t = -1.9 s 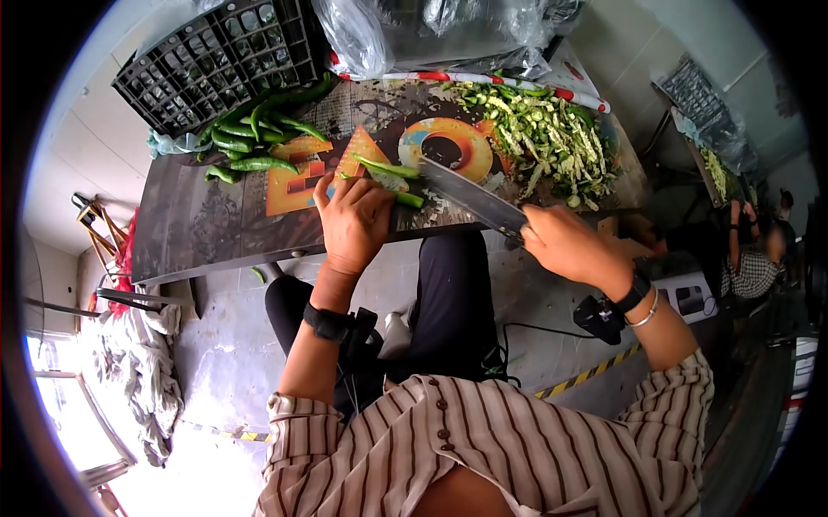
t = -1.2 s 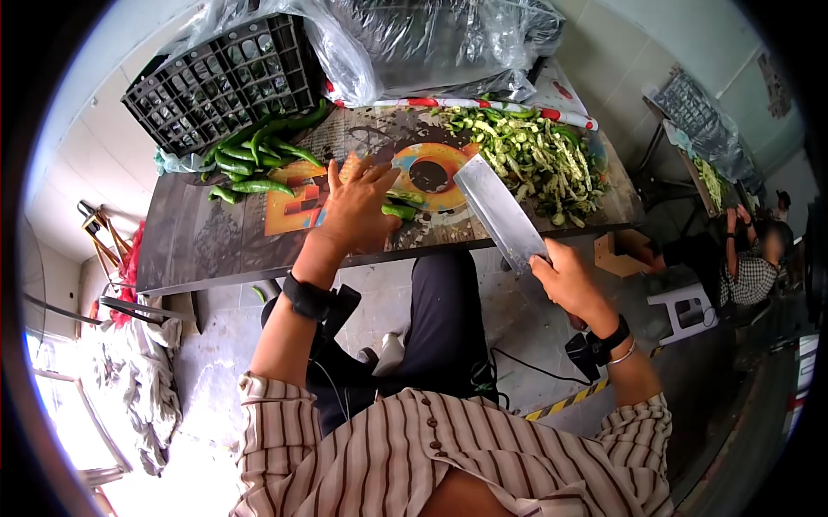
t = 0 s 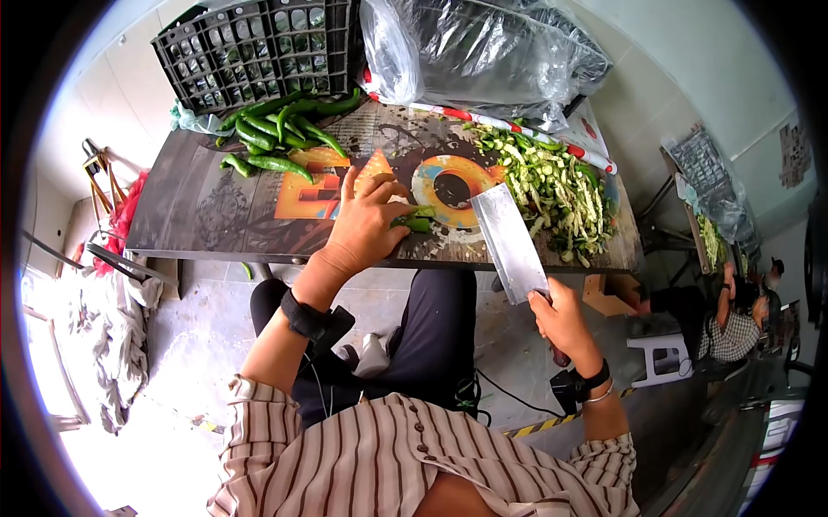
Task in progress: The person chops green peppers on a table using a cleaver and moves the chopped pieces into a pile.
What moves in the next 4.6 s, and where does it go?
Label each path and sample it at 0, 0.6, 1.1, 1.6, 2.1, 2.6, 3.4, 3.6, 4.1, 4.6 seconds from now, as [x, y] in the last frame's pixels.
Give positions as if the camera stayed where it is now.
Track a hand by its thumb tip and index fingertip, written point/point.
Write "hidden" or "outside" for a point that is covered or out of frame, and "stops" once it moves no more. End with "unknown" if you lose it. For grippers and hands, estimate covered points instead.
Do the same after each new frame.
split green pepper strips: [409, 218] [413, 213] [415, 221] [401, 201] [390, 206] [398, 204] [409, 200] [406, 201] [391, 209] [389, 205]
left hand: [404, 226]/[410, 208] [400, 211]/[405, 203] [400, 213]/[413, 207] [410, 228]/[405, 192] [395, 220]/[364, 186] [377, 214]/[369, 205] [412, 223]/[398, 191] [402, 224]/[388, 190] [363, 194]/[369, 181] [360, 195]/[363, 191]

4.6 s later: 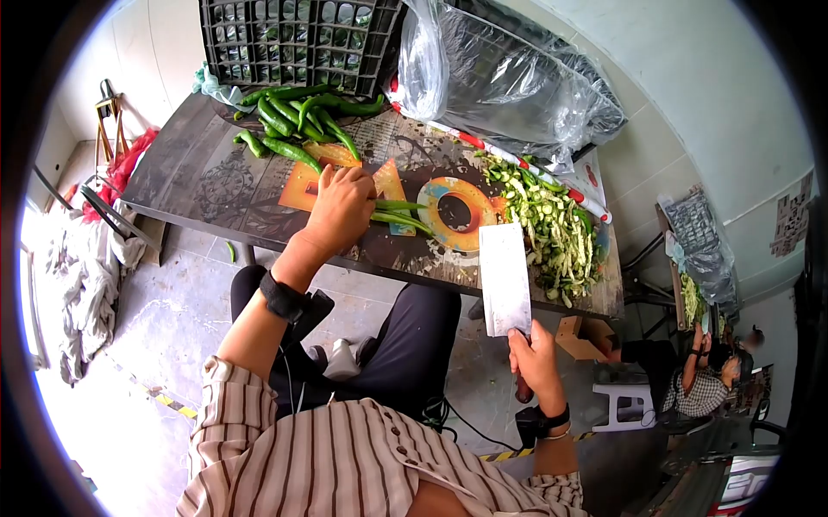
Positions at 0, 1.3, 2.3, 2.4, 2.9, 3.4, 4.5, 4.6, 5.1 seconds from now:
steel cleaver with red-brown handle: [506, 286] [505, 285] [442, 266] [442, 266] [481, 223] [435, 208] [431, 214] [435, 209] [426, 209]
split green pepper strips: [393, 215] [395, 224] [398, 226] [399, 226] [404, 224] [404, 223] [414, 226] stops
left hand: [367, 200]/[371, 196] [372, 224]/[381, 210] [387, 223]/[391, 217] [387, 219]/[389, 215] [389, 222]/[388, 221] [392, 224]/[387, 221] [401, 234]/[414, 225] stops
right hand: [510, 328]/[512, 335] [509, 329]/[511, 336] [454, 301]/[456, 303] [455, 301]/[456, 303] [492, 267]/[494, 267] [464, 248]/[470, 241] [464, 251]/[470, 245] [469, 244]/[474, 240] [464, 242]/[468, 232]

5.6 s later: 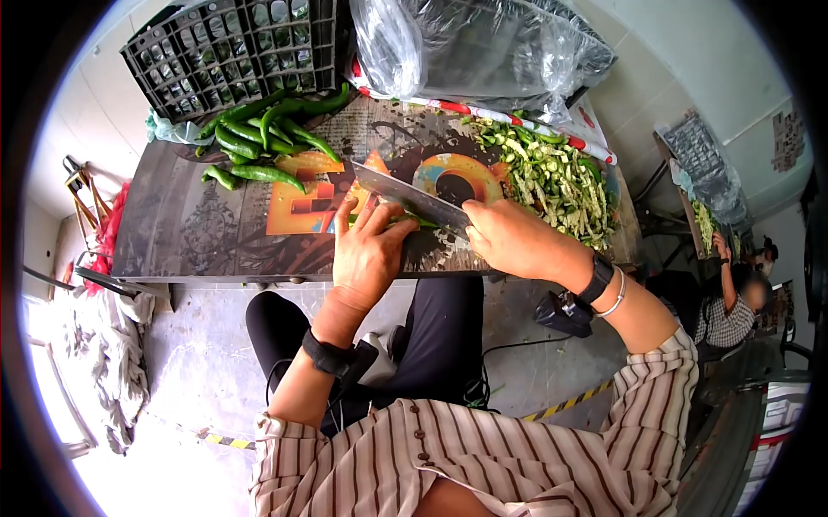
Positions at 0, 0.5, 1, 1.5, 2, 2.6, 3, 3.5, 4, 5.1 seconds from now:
steel cleaver with red-brown handle: [417, 202] [415, 197] [405, 190] [417, 185] [410, 192] [409, 195] [394, 178] [404, 190] [400, 192] [391, 191]
left hand: [401, 231]/[413, 220] [399, 229]/[412, 219] [399, 228]/[414, 216] [401, 227]/[413, 217] [393, 224]/[395, 208] [396, 224]/[396, 216] [394, 225]/[393, 219] stops
right hand: [472, 230]/[477, 222] [471, 227]/[481, 223] [456, 226]/[465, 222] [462, 218]/[472, 213] [458, 221]/[467, 218] [459, 225]/[470, 222] [433, 213]/[443, 209] [453, 217]/[460, 215] [449, 224]/[457, 219] [441, 219]/[448, 213]

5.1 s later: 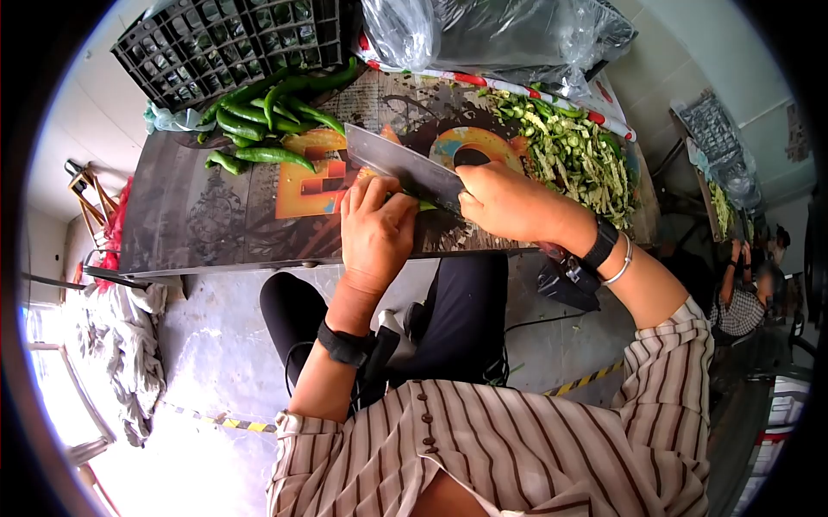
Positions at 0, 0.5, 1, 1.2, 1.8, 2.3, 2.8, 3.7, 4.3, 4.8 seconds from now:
steel cleaver with red-brown handle: [408, 168] [399, 168] [389, 150] [401, 135] [395, 170] [374, 154] [389, 171] [391, 144] [384, 173] [380, 174]
split green pepper strips: [422, 204] [406, 206] [404, 204] [404, 202] [401, 204] [402, 202] [401, 205] [401, 206] [390, 208] [386, 207]
left hand: [409, 206]/[410, 201] [395, 207]/[394, 191] [389, 209]/[389, 200] [387, 209]/[387, 200] [386, 208]/[386, 200] [389, 208]/[389, 201] [386, 207]/[387, 202] [387, 209]/[387, 203] [374, 212]/[373, 198] [369, 209]/[368, 202]
right hand: [461, 197]/[468, 190] [448, 197]/[460, 192] [435, 184]/[447, 180] [445, 168]/[452, 162] [452, 199]/[461, 193] [424, 182]/[438, 179] [445, 196]/[454, 192] [441, 177]/[454, 172] [438, 200]/[453, 195] [434, 195]/[446, 191]

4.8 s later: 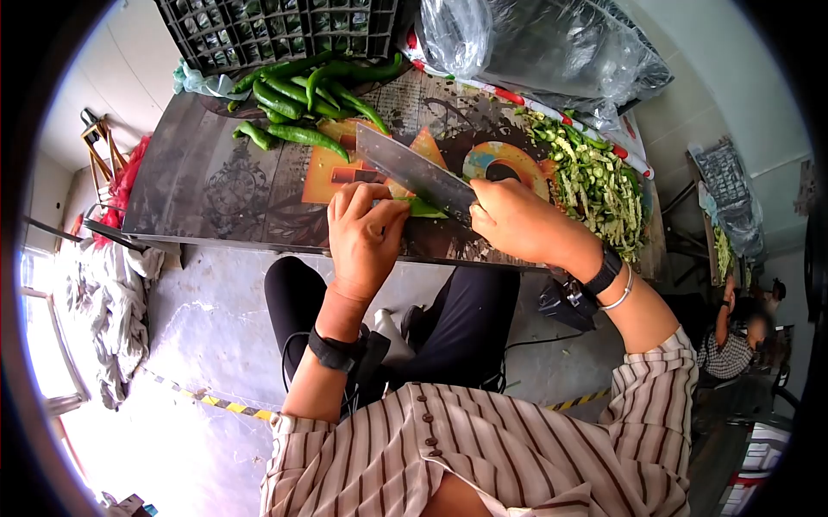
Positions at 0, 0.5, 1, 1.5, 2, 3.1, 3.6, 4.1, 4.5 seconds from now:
steel cleaver with red-brown handle: [419, 174] [430, 142] [414, 175] [408, 146] [410, 180] [401, 175] [394, 174] [392, 157] [398, 170]
right hand: [471, 204]/[481, 202] [469, 181]/[480, 176] [466, 210]/[477, 207] [449, 189]/[464, 187] [463, 215]/[473, 210] [452, 216]/[462, 211] [451, 205]/[463, 200] [437, 191]/[453, 190] [451, 207]/[466, 204]

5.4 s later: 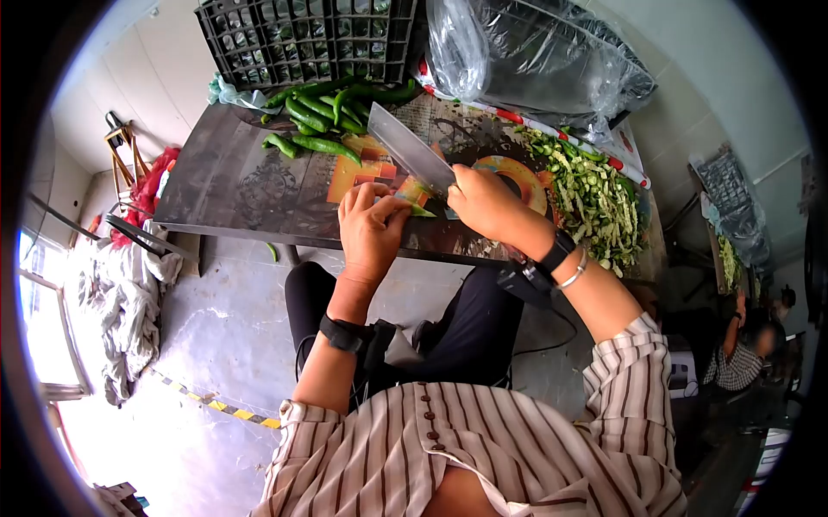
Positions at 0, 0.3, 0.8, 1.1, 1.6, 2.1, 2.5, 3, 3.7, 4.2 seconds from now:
steel cleaver with red-brown handle: [414, 151] [406, 177] [394, 178] [379, 163] [398, 178] [381, 166] [489, 168] [509, 219] [417, 192] [395, 181]
right hand: [447, 184]/[460, 183] [450, 207]/[460, 208] [441, 203]/[453, 200] [421, 190]/[434, 189] [444, 209]/[453, 207] [422, 195]/[434, 192] [501, 206]/[503, 213] [520, 259]/[522, 267] [463, 224]/[472, 221] [439, 210]/[453, 208]

